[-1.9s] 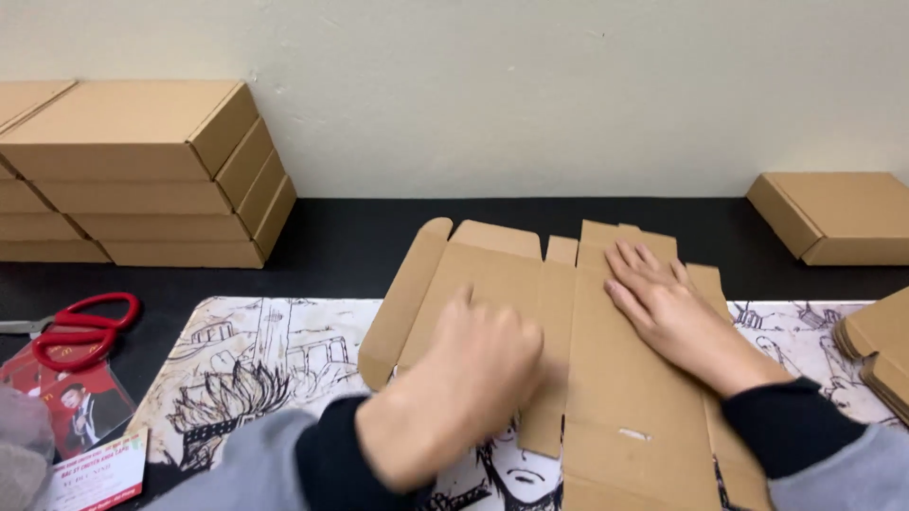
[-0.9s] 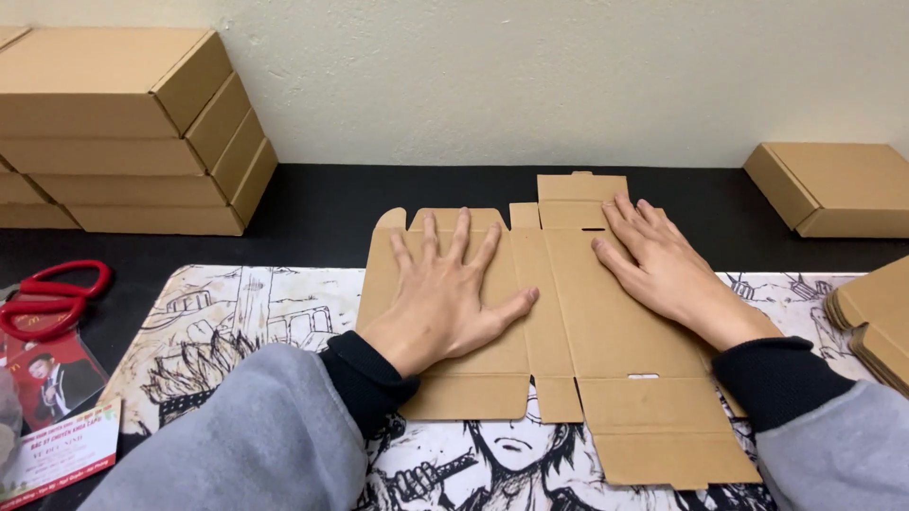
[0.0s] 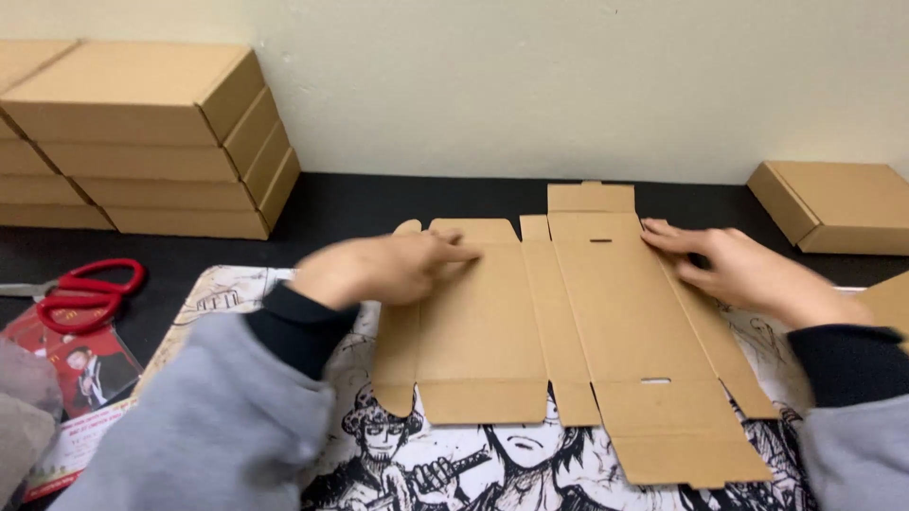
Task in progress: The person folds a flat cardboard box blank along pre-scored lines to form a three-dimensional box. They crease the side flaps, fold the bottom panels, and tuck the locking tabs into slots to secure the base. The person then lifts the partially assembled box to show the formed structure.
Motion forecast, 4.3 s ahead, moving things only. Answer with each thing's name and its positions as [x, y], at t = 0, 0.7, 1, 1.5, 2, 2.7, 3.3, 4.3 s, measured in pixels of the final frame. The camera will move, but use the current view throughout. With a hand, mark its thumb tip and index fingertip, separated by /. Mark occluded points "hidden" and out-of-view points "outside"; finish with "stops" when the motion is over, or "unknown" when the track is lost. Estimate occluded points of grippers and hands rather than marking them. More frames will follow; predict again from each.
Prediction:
flat brown cardboard box blank: [565, 315] [604, 261] [602, 142] [542, 318] [527, 321] [531, 321] [546, 321] [548, 321]
left hand: [429, 263]/[483, 263] [407, 223]/[435, 222] [412, 197]/[399, 207] [416, 244]/[371, 233] [541, 299]/[526, 271] [543, 291]/[540, 253] [564, 284]/[557, 253] [568, 279]/[567, 244]
right hand: [684, 271]/[641, 229] [718, 248]/[671, 232] [864, 95]/[794, 90] [657, 258]/[660, 243] [634, 255]/[629, 241] [645, 250]/[641, 249] [661, 242]/[659, 248] [624, 247]/[608, 229]

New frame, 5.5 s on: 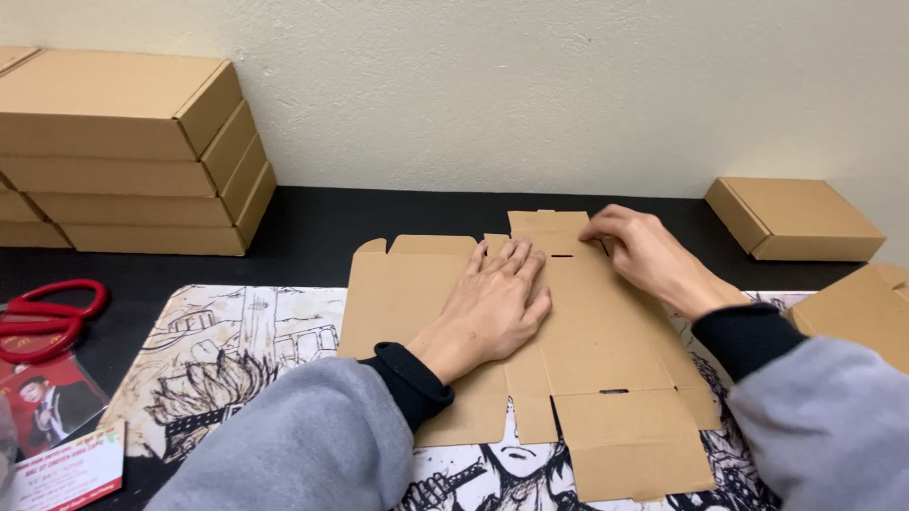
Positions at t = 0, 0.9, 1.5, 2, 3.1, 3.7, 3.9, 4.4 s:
flat brown cardboard box blank: [531, 329] [526, 326] [510, 316] [513, 313] [507, 300] stops
left hand: [549, 291]/[542, 257] [550, 289]/[543, 253] [542, 333]/[524, 254] [533, 329]/[520, 256] [545, 364]/[522, 258] [537, 367]/[523, 259] [544, 368]/[521, 262] [570, 369]/[520, 258]
right hand: [620, 234]/[579, 244] [649, 250]/[611, 254] [603, 271]/[602, 260] [609, 288]/[603, 258] [639, 365]/[599, 267] [669, 366]/[603, 266] [624, 363]/[599, 263] [597, 361]/[595, 259]

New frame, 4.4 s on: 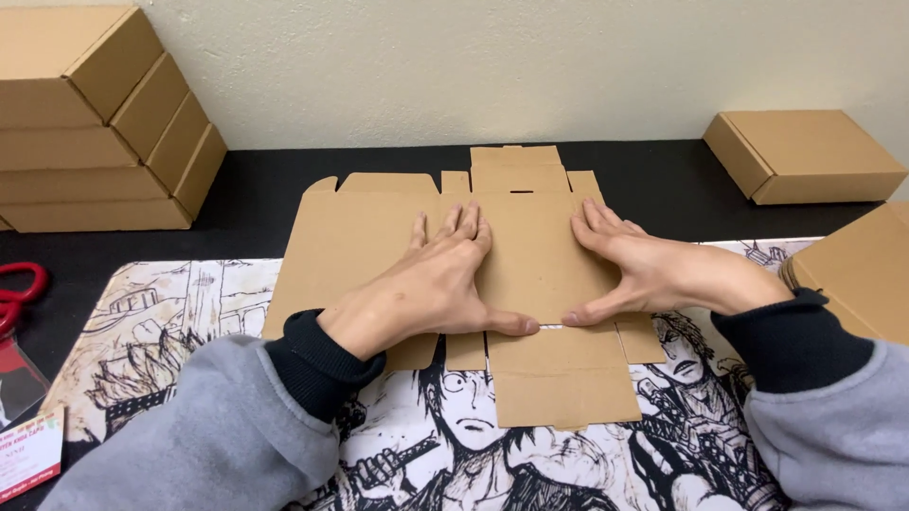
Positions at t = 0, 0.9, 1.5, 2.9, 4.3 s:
flat brown cardboard box blank: [472, 263] [479, 256] [479, 256] [512, 271] [537, 265]
left hand: [535, 335]/[485, 216] [523, 337]/[505, 230] [516, 369]/[508, 230] [565, 381]/[540, 232] [470, 340]/[488, 226]
right hand: [573, 324]/[575, 214] [635, 357]/[556, 232] [589, 368]/[536, 226] [575, 341]/[531, 223] [610, 325]/[550, 211]

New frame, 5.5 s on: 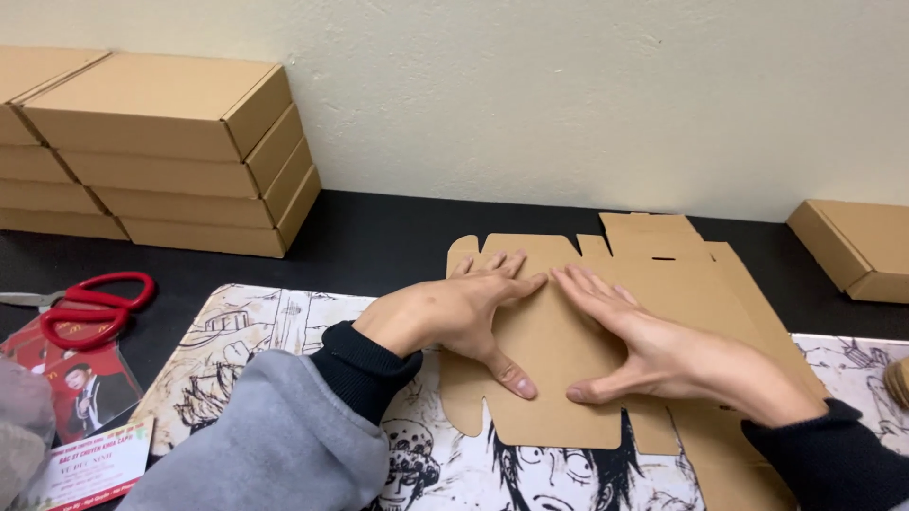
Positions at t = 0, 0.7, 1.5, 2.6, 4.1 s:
flat brown cardboard box blank: [639, 334] [646, 337] [644, 334] [649, 340] [620, 350]
left hand: [525, 398]/[543, 270] [485, 397]/[516, 263] [467, 377]/[478, 241] [470, 382]/[479, 237] [450, 395]/[471, 272]
right hand: [573, 399]/[557, 272] [613, 401]/[579, 272] [490, 398]/[508, 270] [481, 347]/[475, 274] [527, 313]/[530, 266]

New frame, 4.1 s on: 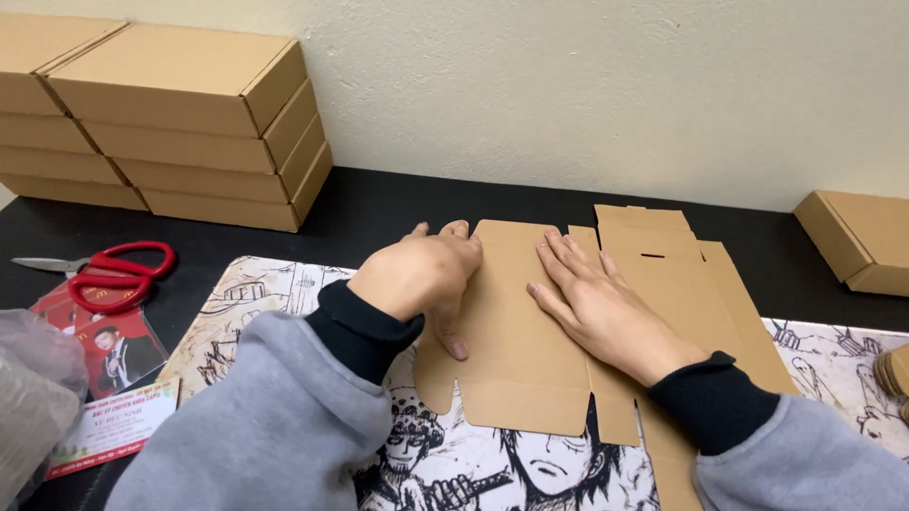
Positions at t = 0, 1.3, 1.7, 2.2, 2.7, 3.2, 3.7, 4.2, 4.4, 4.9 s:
flat brown cardboard box blank: [619, 329] [580, 334] [579, 326] [582, 329] [558, 331] [557, 325] stops
left hand: [456, 366]/[479, 251] [554, 283]/[545, 247] [556, 281]/[542, 241] [562, 280]/[558, 244] [562, 287]/[538, 248] [584, 283]/[583, 247] [581, 283]/[580, 247] [570, 377]/[580, 252] [571, 380]/[582, 253] [579, 378]/[579, 262]
right hand: [532, 291]/[536, 247] [567, 273]/[578, 234] [568, 263]/[590, 229] [633, 265]/[653, 236] [625, 286]/[639, 269] [637, 284]/[653, 255] [684, 379]/[650, 274] [709, 416]/[654, 279] [705, 420]/[649, 280] [701, 419]/[647, 283]

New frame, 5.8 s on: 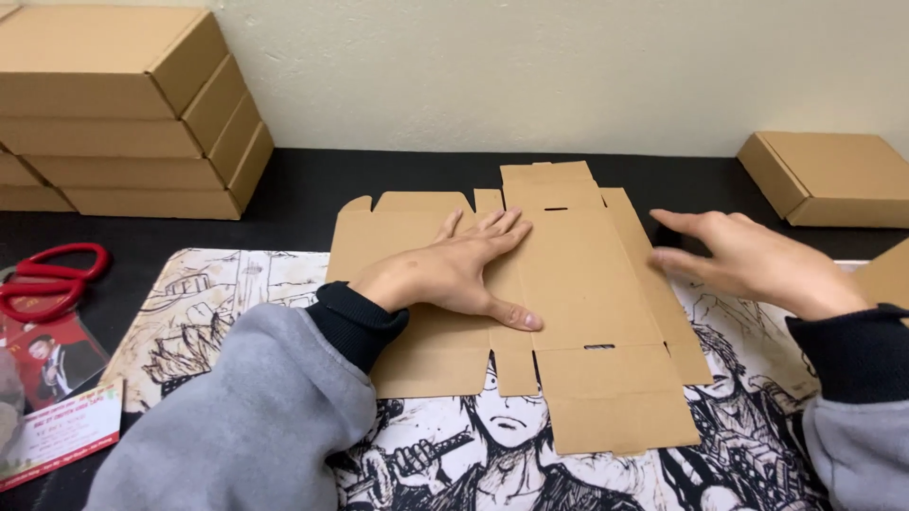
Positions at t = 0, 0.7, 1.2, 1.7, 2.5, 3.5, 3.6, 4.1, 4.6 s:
flat brown cardboard box blank: [520, 281] [519, 272] [775, 64] [572, 86] [545, 104] [538, 98] [538, 98] [545, 94] [539, 115]
left hand: [536, 329]/[531, 221] [515, 255]/[507, 193] [385, 218]/[407, 176] [495, 233]/[476, 214] [472, 232]/[454, 229] [486, 237]/[492, 283] [486, 236]/[491, 280] [500, 250]/[513, 295] [525, 276]/[534, 313]
right hand: [653, 260]/[654, 212] [687, 230]/[610, 223] outside [606, 221]/[607, 226] [619, 215]/[627, 226] [637, 211]/[636, 215] [636, 212]/[634, 214] [660, 188]/[648, 192] [661, 197]/[664, 196]

